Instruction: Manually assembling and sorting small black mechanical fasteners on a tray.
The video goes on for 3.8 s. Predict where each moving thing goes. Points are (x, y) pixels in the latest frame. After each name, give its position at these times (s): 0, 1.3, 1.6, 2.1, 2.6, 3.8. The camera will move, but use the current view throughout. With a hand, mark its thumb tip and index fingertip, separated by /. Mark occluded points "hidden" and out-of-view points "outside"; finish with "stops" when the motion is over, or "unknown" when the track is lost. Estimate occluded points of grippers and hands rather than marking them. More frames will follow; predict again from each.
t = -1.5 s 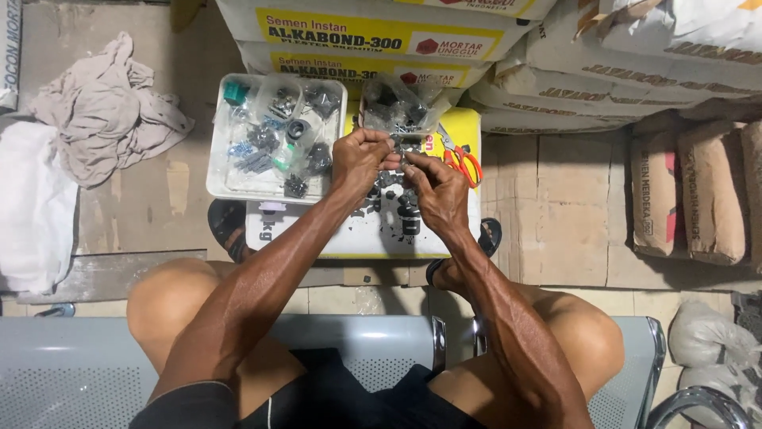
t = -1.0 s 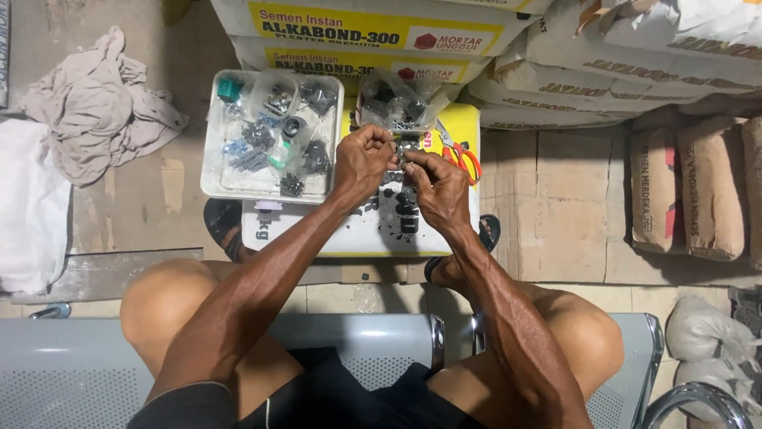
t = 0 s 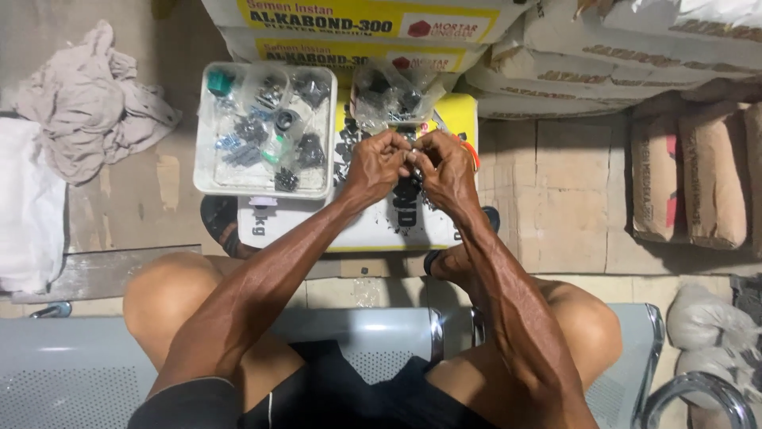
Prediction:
small black fastener: hidden hidden (393, 165) (406, 151) (401, 150) (390, 146)
left hand: (406, 153)/(411, 149) (381, 166)/(378, 171) (372, 189)/(372, 193) (385, 194)/(383, 198) (379, 186)/(379, 187) (378, 145)/(377, 139)
right hand: (416, 152)/(414, 146) (375, 190)/(384, 186) (395, 173)/(393, 171) (407, 155)/(406, 149) (403, 155)/(403, 150) (401, 159)/(398, 147)

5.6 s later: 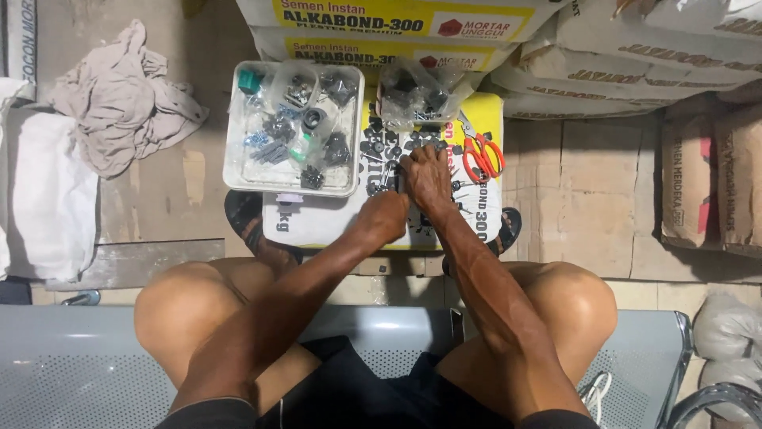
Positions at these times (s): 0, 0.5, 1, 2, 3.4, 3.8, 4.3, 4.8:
small black fastener: hidden hidden (385, 175) (416, 150) (430, 151) hidden hidden hidden
left hand: (397, 229)/(396, 231) (395, 158)/(394, 153) (372, 125)/(375, 123) (407, 130)/(405, 125) (402, 186)/(406, 186) (387, 193)/(389, 190) (412, 172)/(415, 173) (391, 192)/(394, 191)
right hand: (409, 168)/(405, 169) (414, 159)/(411, 158) (389, 185)/(387, 176) (409, 164)/(418, 161) (431, 165)/(430, 166) (431, 181)/(429, 180) (417, 176)/(411, 166) (424, 163)/(422, 152)

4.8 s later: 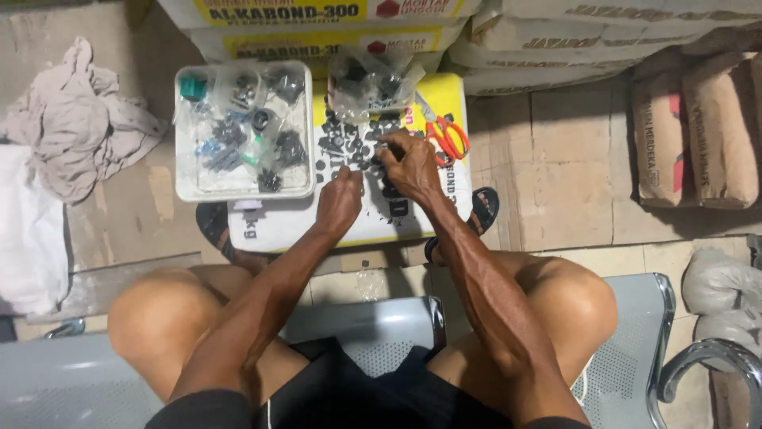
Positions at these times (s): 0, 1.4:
left hand: (354, 184)/(357, 184) (369, 137)/(374, 133)
right hand: (380, 151)/(376, 140) (377, 137)/(371, 124)

